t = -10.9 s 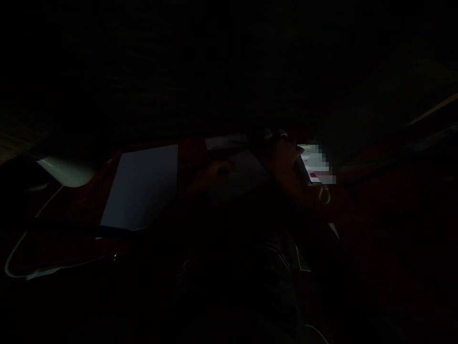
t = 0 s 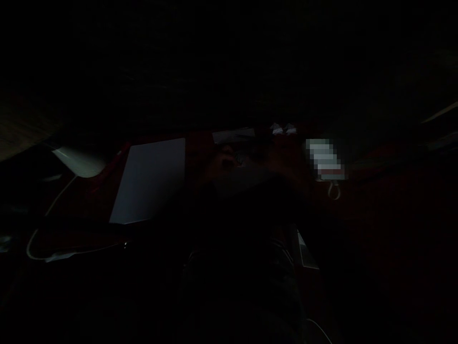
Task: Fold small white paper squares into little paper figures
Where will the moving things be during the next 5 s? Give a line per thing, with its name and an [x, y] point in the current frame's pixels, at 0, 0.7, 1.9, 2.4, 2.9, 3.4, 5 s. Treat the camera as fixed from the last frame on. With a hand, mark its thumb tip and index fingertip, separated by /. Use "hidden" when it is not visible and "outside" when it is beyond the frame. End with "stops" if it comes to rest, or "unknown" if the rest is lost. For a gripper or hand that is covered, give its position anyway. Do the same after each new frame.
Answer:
small white folded paper piece: [240, 164] [241, 166] [238, 164] [241, 155] stops
left hand: [234, 166]/[237, 168] [233, 166]/[236, 168] [234, 168]/[240, 165] [234, 156]/[239, 154] [236, 154]/[233, 153] [235, 152]/[230, 157] [240, 154]/[234, 161]

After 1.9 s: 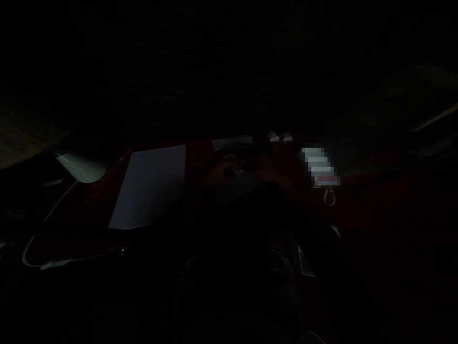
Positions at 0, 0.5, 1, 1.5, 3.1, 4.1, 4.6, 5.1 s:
left hand: [233, 174]/[239, 172] [234, 162]/[238, 161] [235, 160]/[232, 160] [235, 159]/[230, 163] [239, 161]/[233, 168] [240, 161]/[234, 166] [238, 159]/[234, 166] [240, 163]/[235, 167]
right hand: [243, 169]/[238, 169] [243, 158]/[244, 158] [235, 159]/[242, 160] [231, 164]/[242, 164] [238, 161]/[244, 165] stops

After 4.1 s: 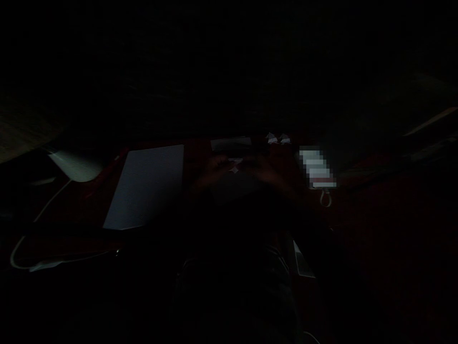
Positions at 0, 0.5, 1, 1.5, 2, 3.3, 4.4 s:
small white folded paper piece: [235, 165] [235, 167] [238, 171] [236, 175] [237, 169] [235, 162] [230, 162]
right hand: [236, 167]/[238, 169] [235, 167]/[238, 168] [236, 164]/[239, 167] [234, 168]/[237, 169] [234, 162]/[240, 166] [233, 157]/[238, 161] [235, 163]/[226, 158]

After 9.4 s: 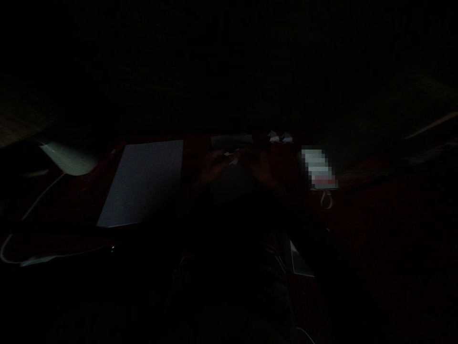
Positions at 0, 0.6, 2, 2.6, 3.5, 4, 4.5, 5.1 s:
left hand: [236, 156]/[231, 160] [234, 155]/[231, 158] [240, 157]/[233, 166] [233, 157]/[227, 166] [230, 160]/[229, 163] [234, 160]/[231, 165] [233, 155]/[230, 163] [227, 157]/[231, 156]
right hand: [231, 152]/[235, 160] [231, 154]/[237, 162] [232, 156]/[236, 163] [232, 156]/[235, 164] [232, 161]/[233, 164] [234, 162]/[235, 166] [234, 154]/[236, 158] [233, 153]/[235, 157]

